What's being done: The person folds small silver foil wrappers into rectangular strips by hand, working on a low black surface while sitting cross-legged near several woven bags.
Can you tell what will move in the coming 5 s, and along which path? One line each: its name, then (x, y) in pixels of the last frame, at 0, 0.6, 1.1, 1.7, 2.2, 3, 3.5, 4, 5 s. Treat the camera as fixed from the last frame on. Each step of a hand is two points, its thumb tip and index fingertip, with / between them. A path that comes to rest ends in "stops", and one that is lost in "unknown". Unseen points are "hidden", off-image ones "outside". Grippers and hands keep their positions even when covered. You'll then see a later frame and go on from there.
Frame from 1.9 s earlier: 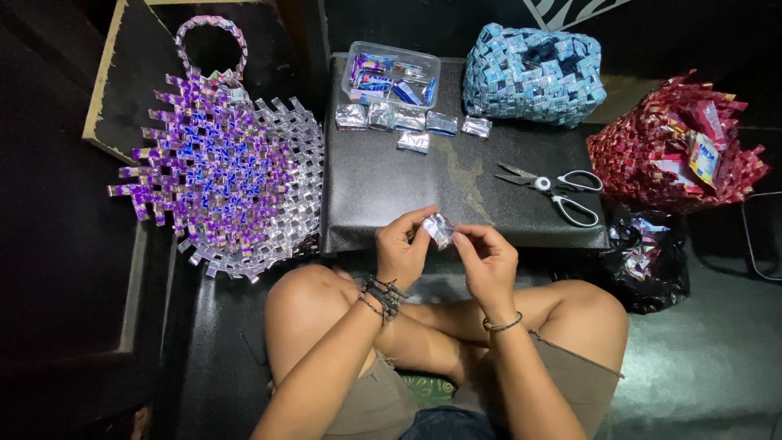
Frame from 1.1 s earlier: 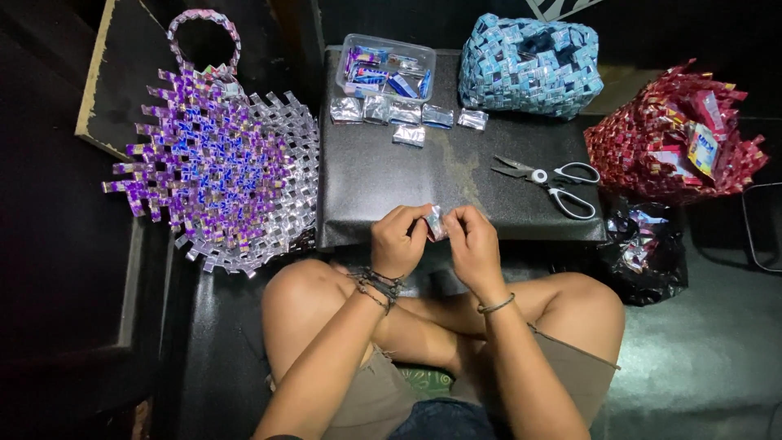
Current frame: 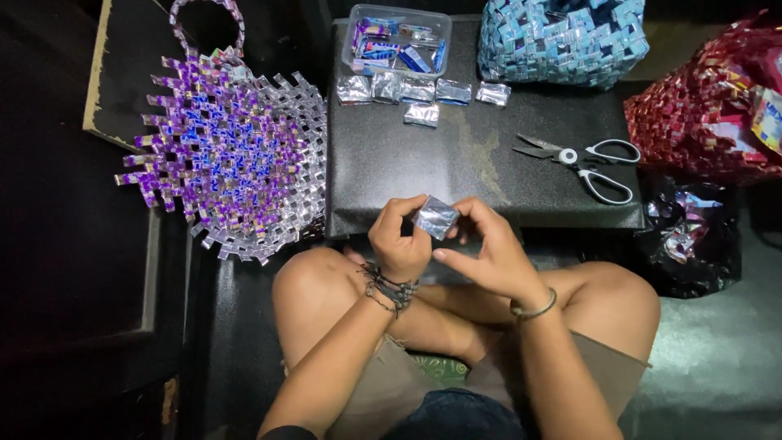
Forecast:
small silver foil wrapper: (435, 218) (472, 249) (479, 265) (491, 305) (498, 326) (502, 344) (500, 352) (495, 293) (492, 264)
left hand: (414, 206)/(427, 199) (455, 241)/(452, 241) (451, 260)/(470, 248) (482, 304)/(482, 297) (493, 333)/(494, 318) (502, 358)/(506, 343) (474, 373)/(465, 341) (481, 303)/(482, 305) (486, 257)/(490, 258)
right hand: (435, 256)/(449, 226) (472, 258)/(500, 228) (491, 266)/(502, 246) (503, 310)/(507, 297) (515, 346)/(512, 311) (515, 356)/(504, 344) (528, 349)/(522, 355) (506, 308)/(511, 311) (506, 254)/(494, 260)

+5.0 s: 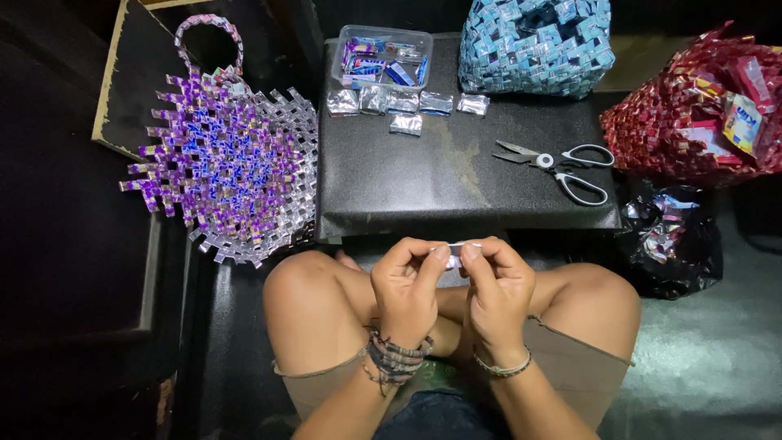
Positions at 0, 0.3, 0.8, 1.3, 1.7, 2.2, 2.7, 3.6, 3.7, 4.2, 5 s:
small silver foil wrapper: (453, 255) (447, 254) (442, 258) (437, 249) (433, 248) (428, 207) (413, 158) stops
left hand: (447, 248)/(451, 249) (429, 244)/(438, 254) (437, 252)/(436, 256) (419, 250)/(426, 244) (436, 255)/(435, 252) (423, 211)/(417, 205) (400, 159)/(404, 153) (394, 165)/(401, 159) (394, 164)/(401, 158) (401, 165)/(411, 157) (394, 165)/(405, 158)
right hand: (466, 245)/(456, 252) (467, 244)/(452, 262) (447, 251)/(446, 261) (453, 252)/(448, 247) (442, 257)/(443, 250) (433, 209)/(436, 207) (424, 157)/(422, 152) (428, 161)/(422, 159) (427, 162)/(421, 160) (427, 160)/(422, 154) (422, 161)/(418, 148)

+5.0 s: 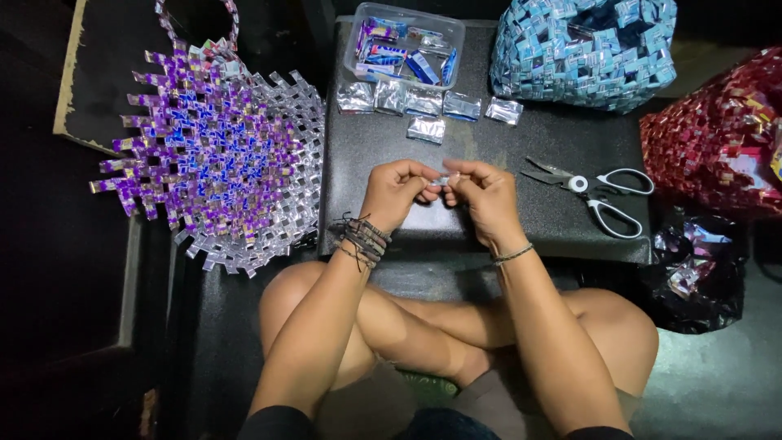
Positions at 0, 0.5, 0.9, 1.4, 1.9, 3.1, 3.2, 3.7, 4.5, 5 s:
right hand: (453, 181)/(448, 165) (453, 186)/(447, 175) (456, 188)/(449, 180) (459, 189)/(449, 182) (446, 181)/(445, 175) (468, 163)/(454, 174) (459, 171)/(454, 180) (456, 179)/(454, 179) (459, 178)/(455, 182) (455, 183)/(455, 179)

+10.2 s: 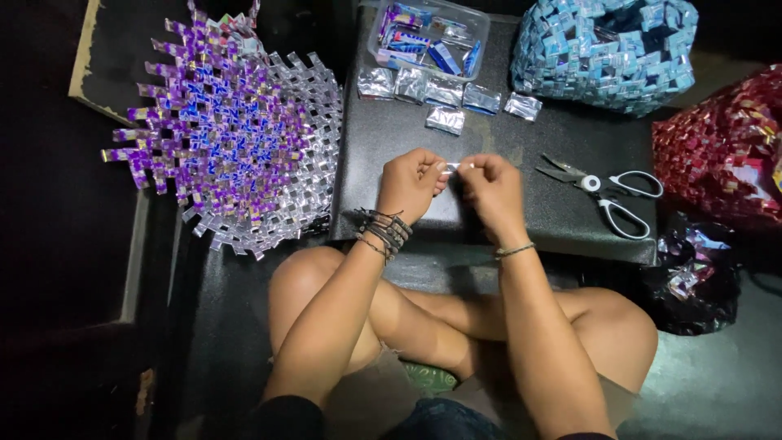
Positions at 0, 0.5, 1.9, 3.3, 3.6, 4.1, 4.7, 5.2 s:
small silver foil wrapper: (450, 169) (453, 169) (460, 187) (479, 206) (478, 210) (482, 206) (476, 204) (486, 217)
left hand: (439, 165)/(442, 167) (437, 166)/(440, 168) (448, 186)/(447, 179) (477, 214)/(482, 189) (477, 212)/(483, 189) (471, 208)/(477, 187) (463, 207)/(475, 187) (475, 208)/(484, 204)
right hand: (463, 167)/(464, 168) (468, 163)/(460, 164) (474, 191)/(472, 177) (493, 211)/(487, 212) (494, 209)/(484, 211) (495, 211)/(488, 213) (483, 215)/(481, 217) (501, 217)/(495, 225)

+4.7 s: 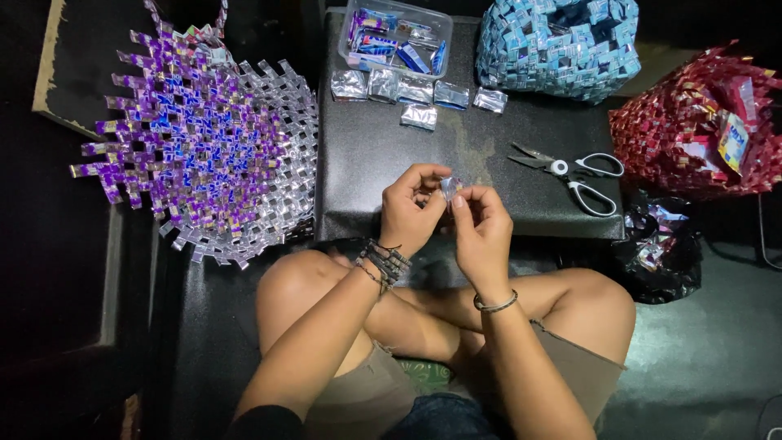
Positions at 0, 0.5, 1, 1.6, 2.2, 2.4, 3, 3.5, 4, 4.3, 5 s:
small silver foil wrapper: (450, 188) (460, 198) (450, 205) (465, 212) (472, 215) (481, 221) (490, 236) (487, 286) (462, 228) (452, 232) (449, 207)
left hand: (438, 192)/(447, 172) (449, 190)/(456, 184) (435, 188)/(439, 193) (443, 204)/(445, 217) (442, 207)/(457, 205) (452, 212)/(467, 206) (470, 227)/(483, 235) (449, 287)/(472, 284) (445, 235)/(436, 242) (438, 233)/(432, 246) (434, 207)/(435, 173)
right hand: (457, 198)/(456, 200) (474, 198)/(469, 207) (456, 231)/(458, 222) (470, 210)/(482, 202) (482, 212)/(491, 216) (493, 222)/(504, 221) (501, 238)/(504, 241) (514, 305)/(514, 295) (484, 241)/(480, 239) (474, 238)/(467, 242) (466, 211)/(466, 193)

